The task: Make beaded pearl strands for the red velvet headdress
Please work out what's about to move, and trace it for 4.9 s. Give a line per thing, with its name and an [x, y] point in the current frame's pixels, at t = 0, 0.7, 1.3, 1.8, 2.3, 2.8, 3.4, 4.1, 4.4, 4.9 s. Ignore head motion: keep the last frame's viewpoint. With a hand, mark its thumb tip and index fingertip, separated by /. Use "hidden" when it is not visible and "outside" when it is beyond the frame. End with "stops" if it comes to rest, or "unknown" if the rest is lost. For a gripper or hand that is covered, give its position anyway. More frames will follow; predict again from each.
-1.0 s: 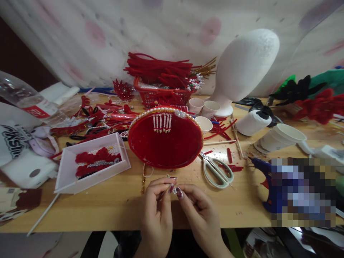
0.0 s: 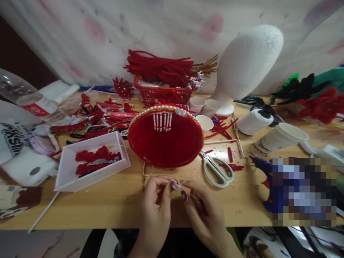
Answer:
pearl bead strand on white thread: [177, 186] [179, 188] [181, 186] [180, 187] [181, 192] [188, 209] [191, 207] [185, 203] [187, 204] [185, 199]
left hand: [167, 183]/[171, 185] [172, 183]/[175, 186] [175, 180]/[174, 185] [171, 183]/[174, 186] [167, 181]/[170, 183] [186, 192]/[177, 194] [190, 197]/[186, 199] [190, 188]/[180, 192] stops
right hand: [184, 195]/[179, 183] [186, 188]/[182, 194] [192, 192]/[184, 185] [188, 198]/[184, 192] [192, 201]/[180, 203] [200, 208]/[193, 222] [203, 224]/[185, 206] unknown

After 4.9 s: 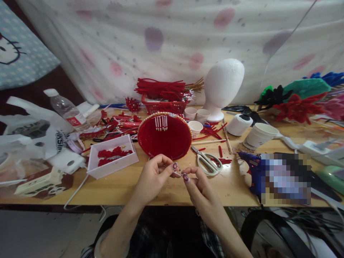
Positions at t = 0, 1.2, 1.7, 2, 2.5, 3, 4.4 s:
pearl bead strand on white thread: [177, 173] [174, 171] [172, 171] [170, 172] [167, 171] [176, 170] [179, 177]
left hand: [180, 164]/[175, 167] [174, 161]/[171, 167] [173, 163]/[169, 169] [171, 163]/[167, 170] [165, 162]/[161, 166] [176, 166]/[172, 171] [180, 169]/[179, 174]
right hand: [184, 175]/[182, 174] [179, 185]/[169, 182] [177, 191]/[169, 194] [175, 199]/[165, 201] [178, 196]/[169, 197] [190, 167]/[185, 172] [195, 161]/[206, 181]

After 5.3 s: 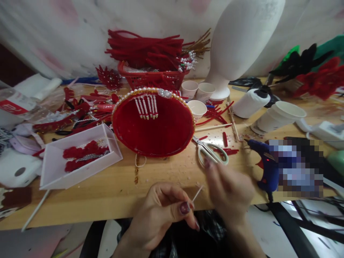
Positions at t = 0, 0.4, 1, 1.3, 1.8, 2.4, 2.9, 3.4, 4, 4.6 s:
pearl bead strand on white thread: [191, 202] [187, 196] [178, 181] [182, 185] [181, 183] [182, 182] [178, 190] [178, 197] [194, 182] [195, 180]
left hand: [193, 202]/[190, 201] [187, 193]/[185, 194] [181, 176]/[178, 180] [186, 180]/[184, 186] [183, 178]/[183, 181] [179, 184]/[185, 186] [178, 188]/[183, 190] [180, 196]/[179, 203] [183, 186]/[187, 180] [188, 189]/[189, 192]
right hand: [202, 162]/[217, 193] [203, 159]/[218, 188] [218, 165]/[209, 154] [186, 171]/[187, 196] [187, 171]/[183, 188] [186, 175]/[179, 182] [188, 182]/[180, 191] [189, 199]/[182, 206] [190, 191]/[189, 197] [197, 186]/[195, 193]

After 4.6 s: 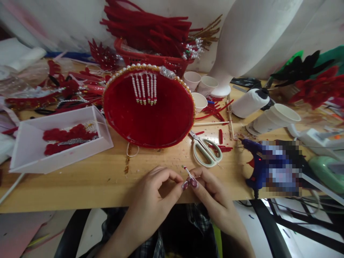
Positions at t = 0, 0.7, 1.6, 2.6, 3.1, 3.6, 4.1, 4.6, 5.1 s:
pearl bead strand on white thread: [188, 173] [188, 168] [186, 174] [183, 174] [182, 176] [183, 175] [183, 172] [183, 169] [181, 167]
left hand: [180, 182]/[181, 184] [173, 178]/[179, 184] [175, 177]/[187, 180] [173, 178]/[182, 183] [172, 175]/[176, 180] [174, 175]/[178, 179] [174, 172]/[178, 178] [174, 177]/[180, 184] [172, 174]/[177, 179]
right hand: [191, 179]/[188, 186] [187, 177]/[183, 181] [191, 177]/[184, 176] [186, 172]/[183, 177] [183, 175]/[180, 179] [187, 175]/[183, 176] [188, 173]/[184, 174] [187, 175]/[182, 170] [185, 171]/[178, 169]

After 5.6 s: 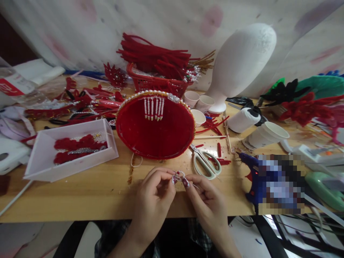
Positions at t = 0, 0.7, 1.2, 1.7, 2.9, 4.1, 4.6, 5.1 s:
pearl bead strand on white thread: [180, 176] [181, 181] [181, 187] [178, 192] [181, 190] [169, 186] stops
left hand: [170, 179]/[175, 182] [175, 184]/[175, 190] [175, 187]/[177, 195] [171, 184]/[176, 189] [173, 185]/[184, 186] [161, 179]/[166, 182] [161, 185]/[164, 184] [160, 189]/[165, 185]
right hand: [185, 181]/[180, 182] [183, 184]/[178, 184] [184, 188]/[176, 181] [182, 194]/[176, 193] [185, 183]/[180, 192] [179, 189]/[172, 197] [180, 187]/[173, 195] [181, 192]/[172, 193]

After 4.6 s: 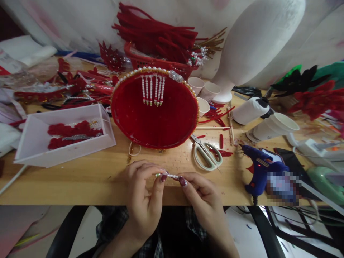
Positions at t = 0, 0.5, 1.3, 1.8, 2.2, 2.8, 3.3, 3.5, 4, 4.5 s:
pearl bead strand on white thread: [168, 176] [168, 177] [162, 175] [159, 173] [157, 170] [150, 166] [163, 165] [174, 176] [186, 182] [185, 183]
left hand: [159, 175]/[163, 173] [159, 178]/[164, 175] [157, 172]/[161, 171] [153, 168]/[154, 168] [150, 165]/[150, 165] [145, 158]/[145, 161] [159, 161]/[155, 164] [171, 173]/[166, 172] [180, 180]/[188, 189] [182, 179]/[182, 193]
right hand: [179, 177]/[172, 184] [180, 182]/[171, 182] [177, 180]/[167, 179] [175, 181]/[165, 182] [175, 182]/[166, 186] [177, 183]/[179, 201] [197, 172]/[198, 194] [200, 166]/[204, 190] [197, 158]/[210, 184] [196, 160]/[214, 193]

